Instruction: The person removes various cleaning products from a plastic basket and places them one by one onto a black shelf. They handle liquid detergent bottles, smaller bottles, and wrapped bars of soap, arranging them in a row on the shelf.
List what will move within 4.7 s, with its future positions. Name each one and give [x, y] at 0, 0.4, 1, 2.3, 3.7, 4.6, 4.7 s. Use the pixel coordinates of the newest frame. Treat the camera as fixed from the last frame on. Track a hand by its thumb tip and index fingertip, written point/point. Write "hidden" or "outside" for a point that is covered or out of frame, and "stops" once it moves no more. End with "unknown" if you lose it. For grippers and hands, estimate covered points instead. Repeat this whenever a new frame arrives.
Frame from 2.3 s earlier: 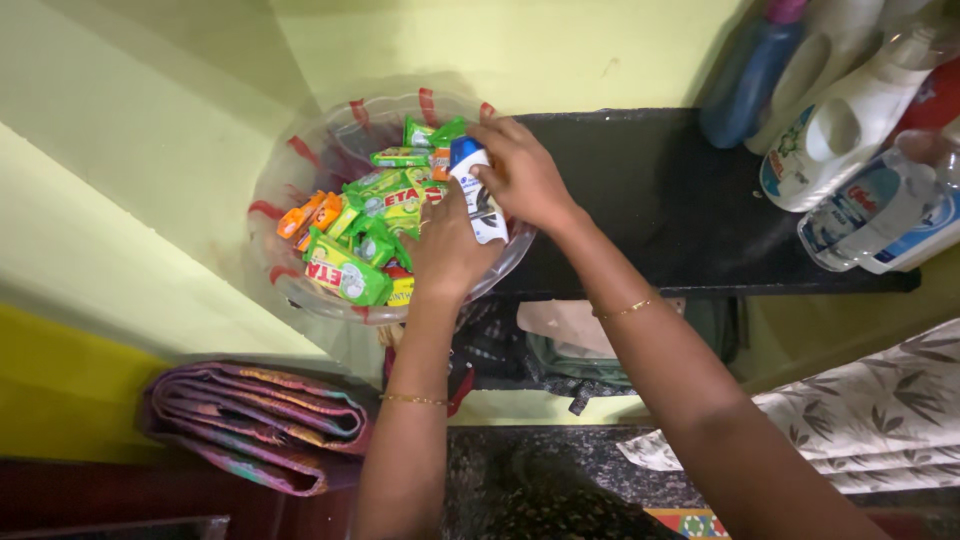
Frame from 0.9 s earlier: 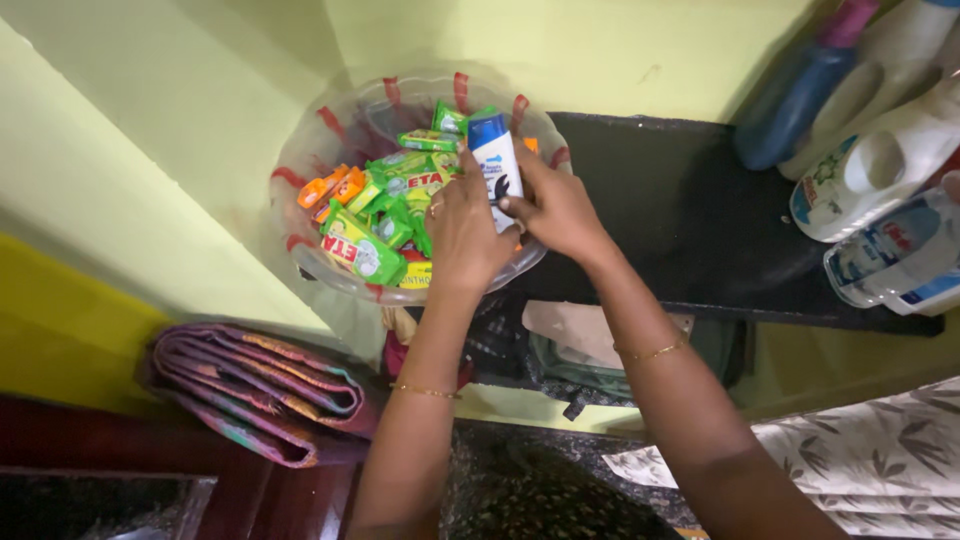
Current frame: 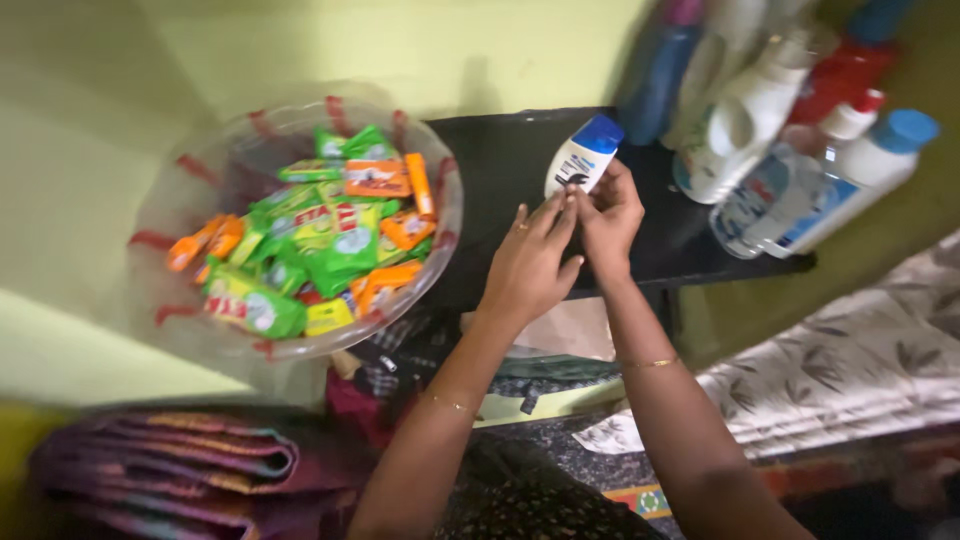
small white shampoo bottle with blue cap: [582, 159] [659, 187] [665, 162] [690, 132] stops
left hand: [577, 262]/[568, 198] [623, 268]/[621, 218] [643, 231]/[639, 191] [656, 196]/[663, 160] stops
right hand: [574, 186]/[595, 159] [647, 207]/[670, 189] [653, 197]/[672, 198] [673, 184]/[678, 167] stops

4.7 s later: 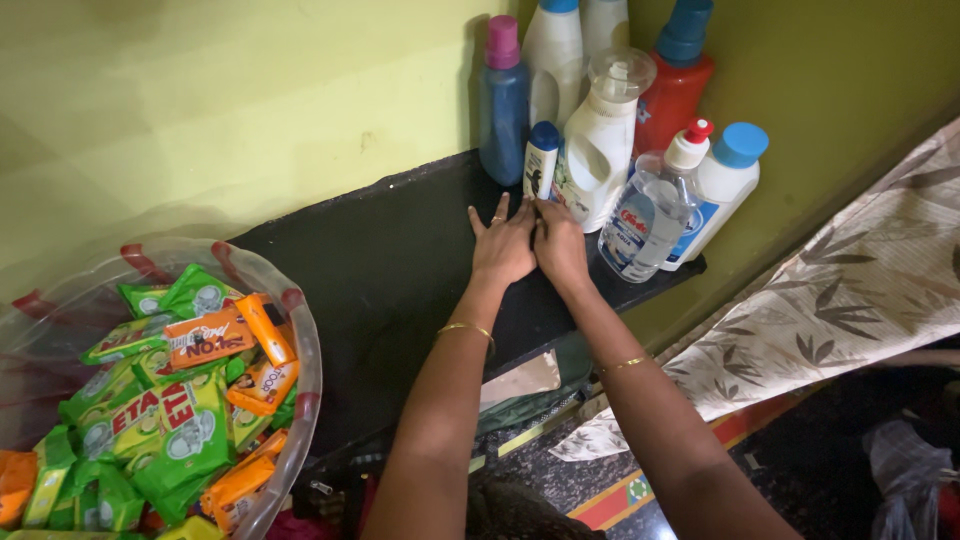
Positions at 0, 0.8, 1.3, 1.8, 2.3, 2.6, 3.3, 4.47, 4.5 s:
left hand: [534, 234]/[530, 201] [529, 233]/[530, 198] [530, 228]/[529, 195] [531, 231]/[532, 199] [532, 233]/[531, 199] [532, 230]/[525, 200] [510, 258]/[495, 223] [400, 323]/[383, 283] [401, 321]/[383, 282]
right hand: [542, 221]/[537, 199] [542, 215]/[539, 194] [541, 214]/[541, 192] [541, 217]/[539, 195] [537, 212]/[537, 197] [536, 212]/[536, 199] [522, 220]/[521, 209] [267, 293]/[231, 270] [264, 292]/[218, 274]

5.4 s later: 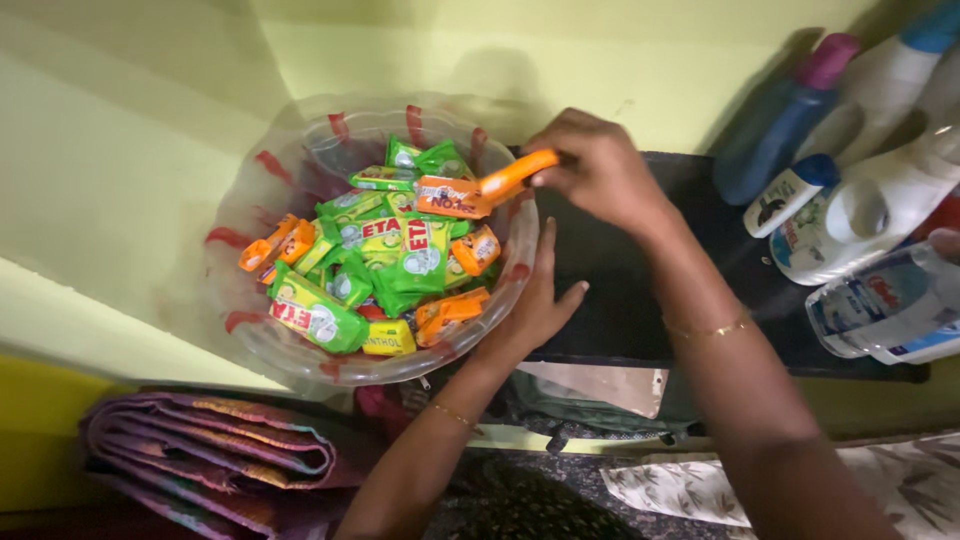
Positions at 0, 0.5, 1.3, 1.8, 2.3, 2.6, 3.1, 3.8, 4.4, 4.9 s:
small orange Santoor soap bar: [519, 171] [630, 213] [629, 238] [643, 216] [674, 201] [681, 194] [693, 188] [701, 178] [701, 172] [700, 170]
left hand: [583, 288]/[546, 219] [603, 290]/[573, 230] [618, 265]/[613, 229] [635, 242]/[630, 226] [661, 223]/[660, 211] [670, 218]/[669, 205] [675, 213]/[675, 189] [674, 217]/[684, 195] [675, 220]/[684, 188] [671, 220]/[686, 186]
right hand: [540, 181]/[529, 149] [642, 227]/[643, 202] [639, 266]/[640, 236] [652, 244]/[655, 221] [681, 229]/[685, 214] [689, 224]/[690, 213] [693, 222]/[695, 209] [695, 223]/[697, 204] stops

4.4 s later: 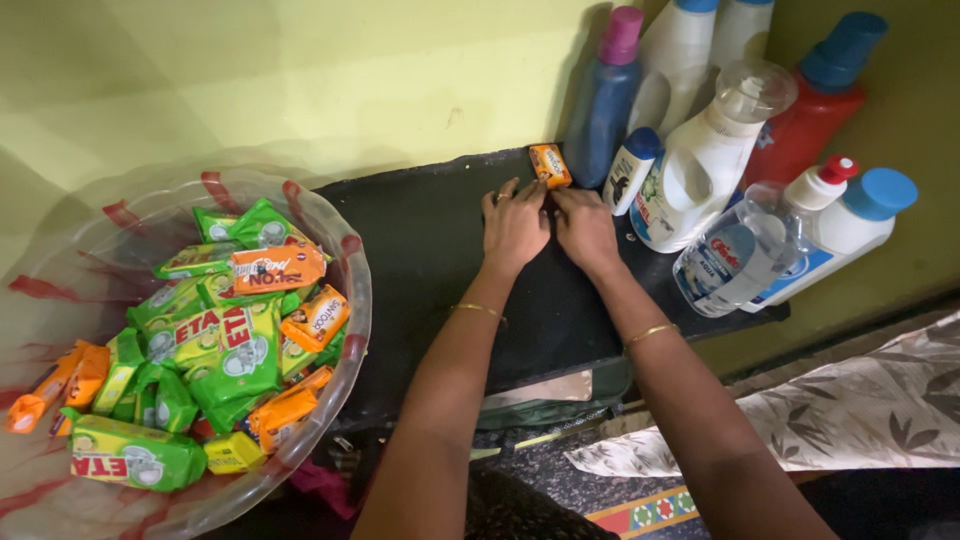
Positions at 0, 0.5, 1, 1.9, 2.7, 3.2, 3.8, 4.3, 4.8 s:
left hand: [541, 214]/[541, 181] [539, 215]/[543, 179] [542, 216]/[541, 178] [540, 213]/[540, 180] [540, 214]/[540, 183] [536, 216]/[541, 185] [523, 227]/[528, 199] [512, 245]/[517, 216] [497, 269]/[503, 239]
right hand: [561, 212]/[554, 190] [558, 215]/[552, 191] [556, 217]/[551, 194] [559, 217]/[549, 192] [563, 217]/[552, 195] [563, 211]/[553, 191] [552, 212]/[548, 193] [550, 214]/[545, 203] [549, 220]/[543, 212]

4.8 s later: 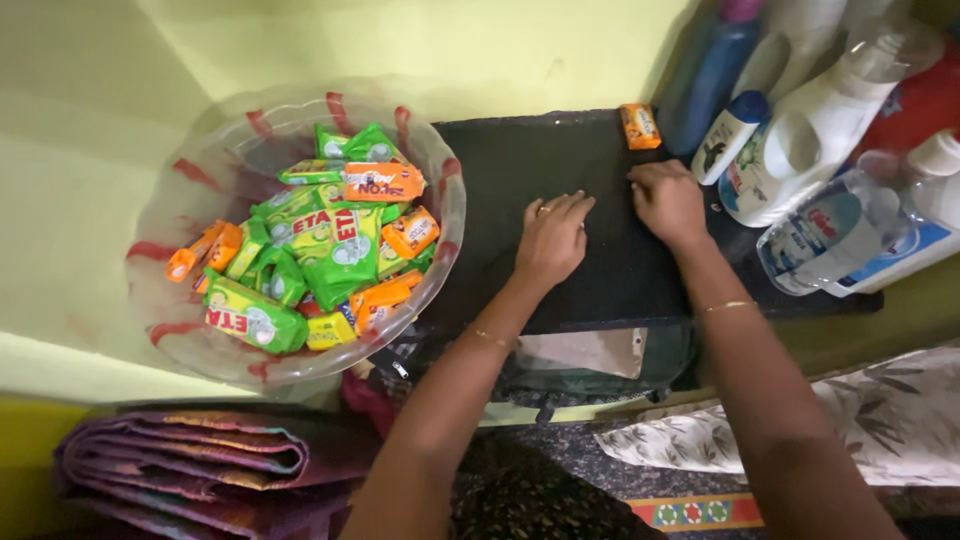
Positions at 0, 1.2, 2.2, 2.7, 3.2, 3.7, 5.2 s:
orange No.1 soap bar: [382, 181] [366, 189] [371, 182] [372, 177] [372, 176] [369, 172] [372, 204]
left hand: [578, 229]/[589, 200] [423, 261]/[393, 217] [428, 267]/[390, 211] [429, 267]/[391, 213] [428, 266]/[392, 214] [428, 265]/[365, 195] [390, 247]/[371, 210]
right hand: [637, 187]/[632, 178] [404, 191]/[367, 158] [396, 209]/[364, 163] [398, 203]/[373, 162] [397, 202]/[377, 166] [391, 200]/[375, 156] [414, 232]/[401, 218]

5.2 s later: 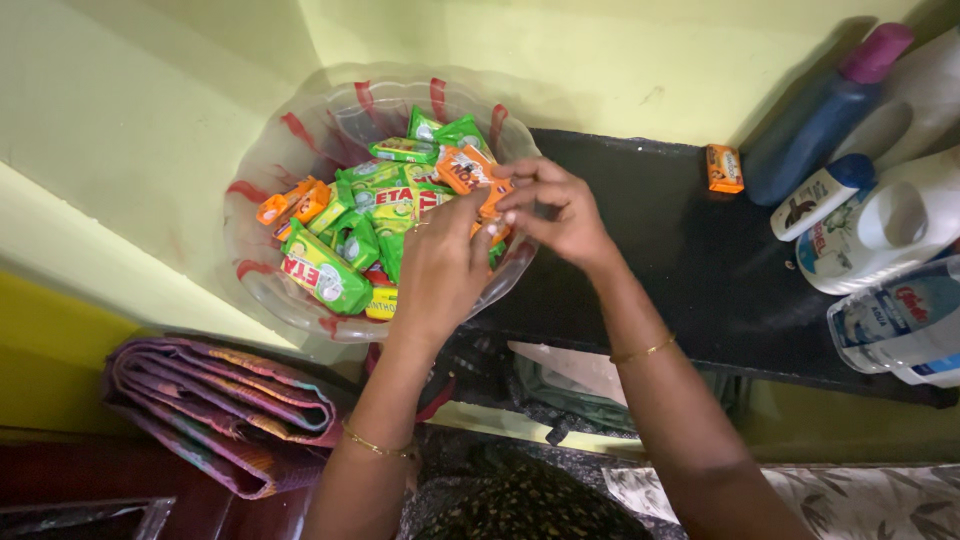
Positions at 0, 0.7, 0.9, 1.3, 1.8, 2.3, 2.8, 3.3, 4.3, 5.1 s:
orange No.1 soap bar: [483, 183] [501, 181] [521, 175] [597, 168] [674, 198] [676, 262] [696, 222] [722, 209] [747, 174] [748, 166]
left hand: [490, 227]/[481, 189] [509, 224]/[504, 209] [539, 234]/[524, 213] [598, 221]/[603, 206] [649, 229]/[661, 213] [641, 237]/[641, 224] [707, 249]/[688, 200] [727, 239]/[721, 183] [745, 204]/[733, 148] [742, 190]/[730, 162]
right hand: [506, 220]/[499, 204] [522, 229]/[527, 216] [542, 224]/[545, 205] [613, 218]/[619, 204] [699, 222]/[706, 207] [688, 259]/[672, 225] [706, 226]/[706, 205] [734, 225]/[741, 196] [755, 221]/[761, 207] [758, 223]/[763, 210]

